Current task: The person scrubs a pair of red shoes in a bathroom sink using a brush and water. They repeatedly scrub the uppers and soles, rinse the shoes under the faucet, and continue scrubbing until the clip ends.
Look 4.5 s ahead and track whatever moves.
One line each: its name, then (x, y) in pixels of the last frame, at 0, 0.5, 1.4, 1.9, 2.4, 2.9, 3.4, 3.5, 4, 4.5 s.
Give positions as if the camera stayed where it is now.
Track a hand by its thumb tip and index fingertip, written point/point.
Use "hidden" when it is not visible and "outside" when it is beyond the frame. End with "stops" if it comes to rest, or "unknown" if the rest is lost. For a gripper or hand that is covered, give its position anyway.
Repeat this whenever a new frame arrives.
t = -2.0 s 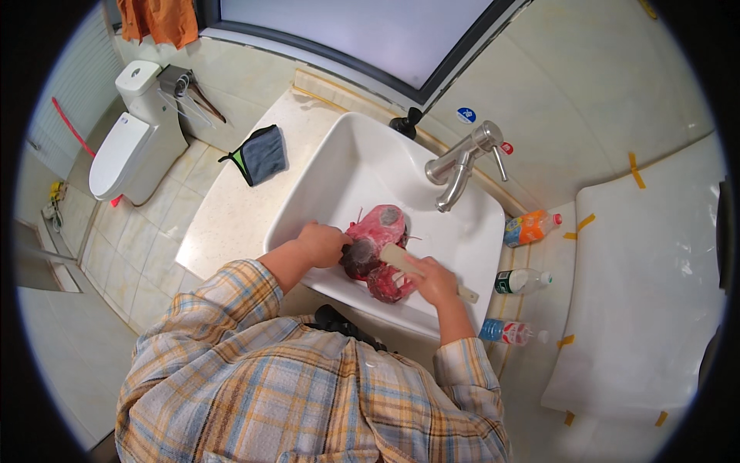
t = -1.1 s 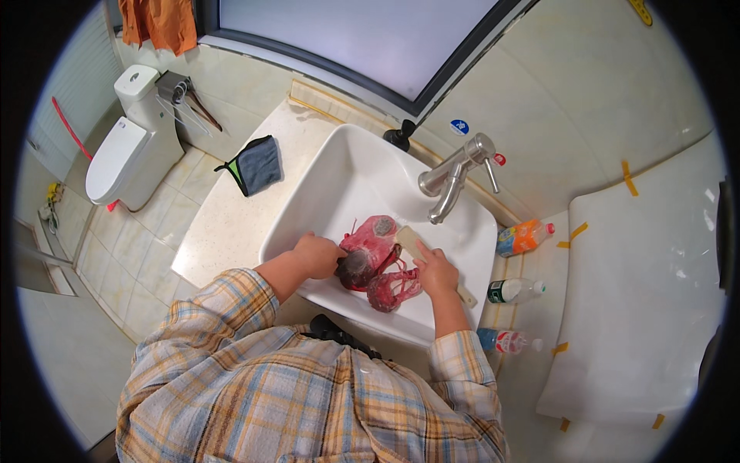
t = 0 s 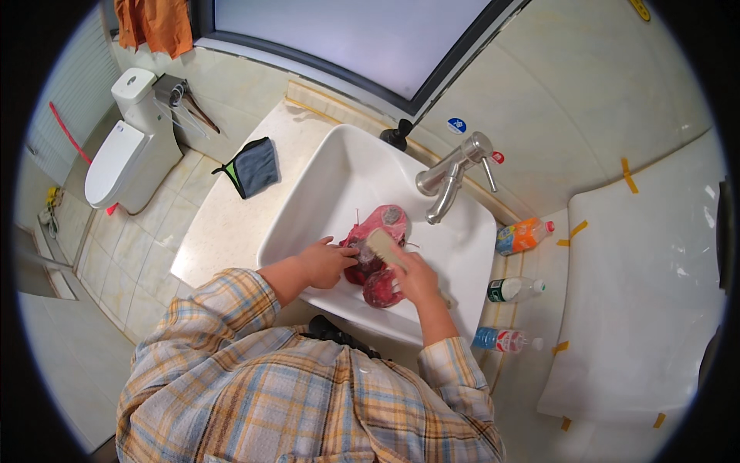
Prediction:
beige long-handled scrub brush: (402, 263) (396, 273) (412, 292) (429, 298) (444, 298) (442, 295) (438, 304) (423, 307) (428, 308) (432, 304)
red strappy shoe: (386, 288) (386, 288) (396, 288) stops
left hand: (335, 278)/(354, 263) (345, 254)/(338, 245) (357, 299)/(353, 294) (355, 298)/(361, 293) (352, 288)/(361, 283) stops
right hand: (394, 268)/(395, 247) (391, 276)/(392, 256) (409, 292)/(412, 272) (414, 295)/(417, 280) (427, 295)/(431, 279) (424, 291)/(428, 276) (421, 305)/(425, 291) (412, 308)/(414, 292) stops

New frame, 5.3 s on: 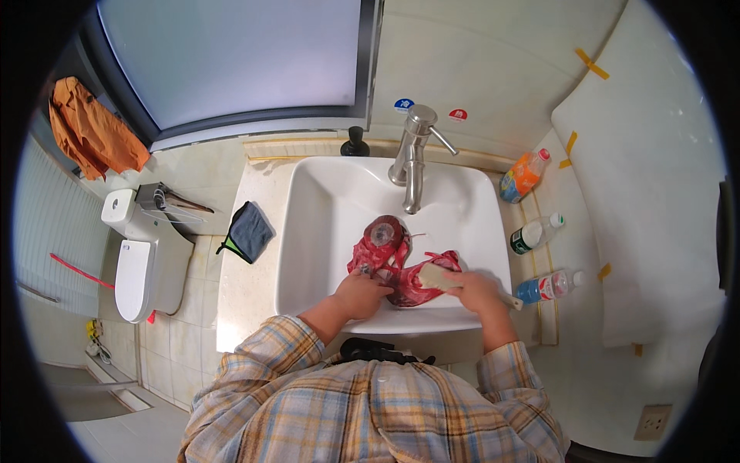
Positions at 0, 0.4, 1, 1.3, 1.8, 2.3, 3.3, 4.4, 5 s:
beige long-handled scrub brush: (462, 286) (453, 292) (473, 279) (443, 286) (434, 288) (442, 273) (458, 264) (424, 272) (421, 281)
left hand: (377, 304)/(387, 293) (350, 274)/(360, 265) (376, 259)/(384, 256) (382, 301)/(390, 302) (383, 310)/(390, 298) (369, 300)/(372, 297) (375, 297)/(390, 288) (365, 288)/(356, 282) (361, 292)/(355, 286)
right hand: (447, 292)/(445, 274) (437, 300)/(434, 284) (458, 282)/(461, 263) (435, 292)/(432, 273) (427, 286)/(425, 269) (426, 278)/(423, 264) (437, 263)/(438, 249) (412, 274)/(411, 259) (407, 287)/(403, 271)

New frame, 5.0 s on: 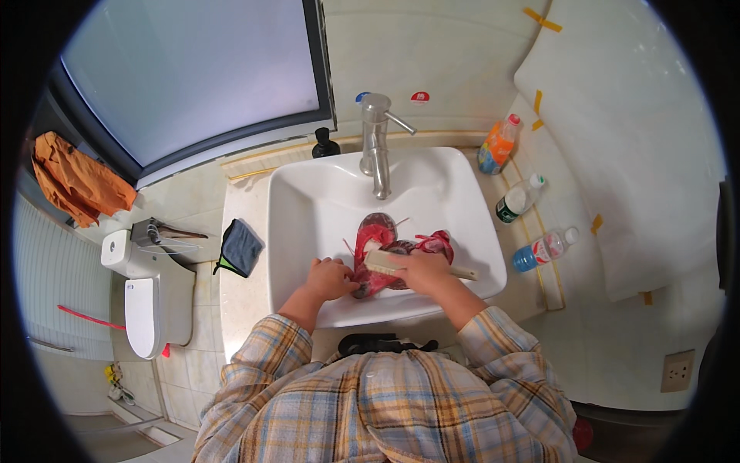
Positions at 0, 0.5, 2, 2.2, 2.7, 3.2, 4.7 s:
beige long-handled scrub brush: (413, 266) (441, 267) (461, 251) (425, 271) (435, 265) (452, 259) (459, 246)
red strappy shoe: (373, 248) (374, 251) (374, 244) (374, 241) (375, 243) (368, 248) (400, 261)
left hand: (356, 288)/(350, 282) (357, 288)/(350, 283) (370, 295)/(380, 284) (371, 294)/(380, 283) (360, 279)/(371, 273) (350, 287)/(357, 282) (365, 293)/(374, 296)
right hand: (400, 275)/(393, 260) (426, 275)/(420, 258) (444, 252)/(443, 235) (413, 278)/(407, 263) (424, 270)/(420, 252) (438, 260)/(436, 244) (441, 248)/(441, 231)

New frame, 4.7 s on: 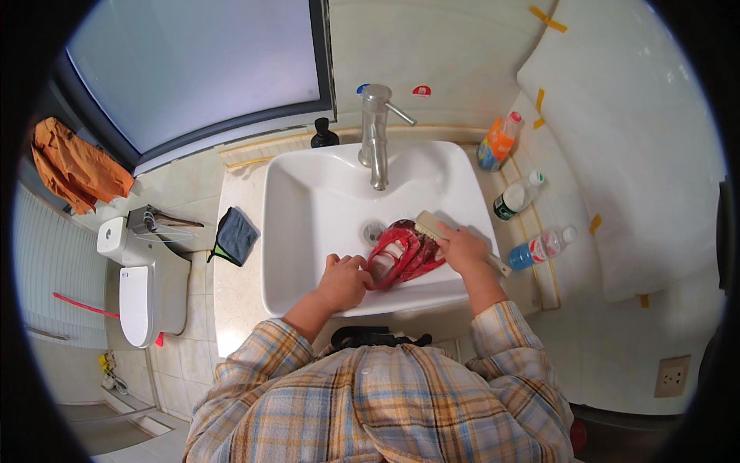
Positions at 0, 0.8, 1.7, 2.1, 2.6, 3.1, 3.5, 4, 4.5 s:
beige long-handled scrub brush: (456, 241) (441, 249) (448, 250) (449, 248) (453, 251) (451, 252) (423, 243) (406, 237) (405, 248)
red strappy shoe: (395, 253) (397, 253) (406, 258) (405, 257) (401, 259) (401, 260) (350, 255) (353, 256) (359, 256)
left hand: (359, 285)/(369, 288) (369, 279)/(377, 266) (379, 288)/(391, 278) (379, 293)/(387, 278) (376, 267)/(373, 257) (390, 274)/(378, 267) (325, 269)/(320, 262) (329, 271)/(324, 263) (335, 270)/(331, 259)
right hand: (438, 242)/(438, 225) (426, 253)/(425, 233) (433, 252)/(433, 234) (432, 246)/(431, 231) (442, 252)/(442, 234) (436, 254)/(436, 235) (410, 247)/(409, 227) (393, 241)/(393, 222) (393, 248)/(394, 232)

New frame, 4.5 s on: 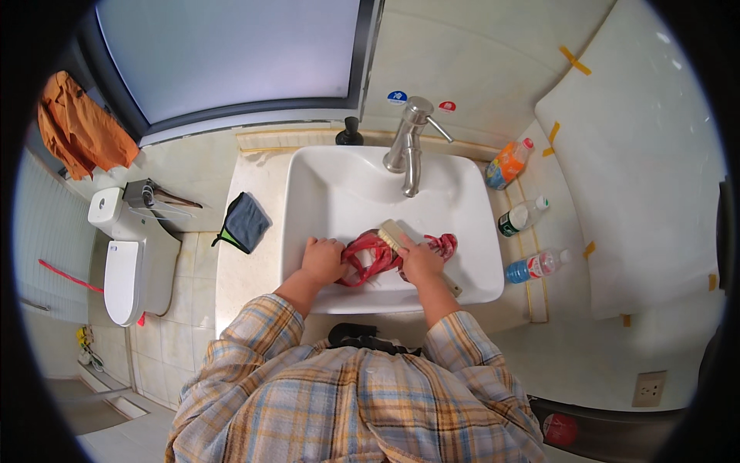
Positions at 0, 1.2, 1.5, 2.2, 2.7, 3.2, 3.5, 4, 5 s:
beige long-handled scrub brush: (413, 252) (406, 247) (425, 248) (394, 259) (396, 259) (401, 256) (408, 253) (402, 251) (405, 249)
left hand: (344, 266)/(341, 255) (348, 277)/(352, 276) (348, 278)/(351, 277) (359, 283)/(351, 283) (357, 295)/(347, 287) (353, 293)/(343, 288) (353, 291)/(347, 287) (355, 278)/(348, 278) (344, 271)/(341, 267)
right hand: (402, 251)/(404, 236) (395, 253)/(395, 235) (410, 246)/(414, 230) (387, 269)/(381, 252) (391, 263)/(386, 245) (393, 264)/(390, 246) (398, 259)/(398, 240) stops

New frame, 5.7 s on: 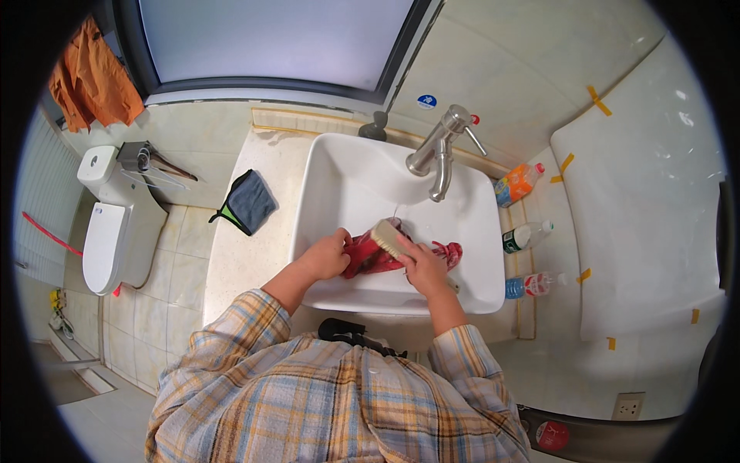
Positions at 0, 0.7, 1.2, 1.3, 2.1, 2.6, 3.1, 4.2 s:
beige long-handled scrub brush: (407, 252) (416, 247) (420, 250) (400, 261) (427, 256) (419, 256) (430, 254) (410, 257)
left hand: (341, 255)/(347, 242) (340, 254)/(343, 249) (344, 252)/(342, 246) (344, 252)/(342, 247) (343, 257)/(344, 254) (345, 261)/(341, 259) (353, 266)/(350, 256) (346, 264)/(343, 251)
right hand: (401, 257)/(400, 237) (407, 250)/(408, 232) (412, 251)/(415, 233) (395, 268)/(392, 248) (416, 257)/(420, 237) (409, 261)/(413, 242) (419, 254)/(425, 235) (402, 267)/(402, 247)

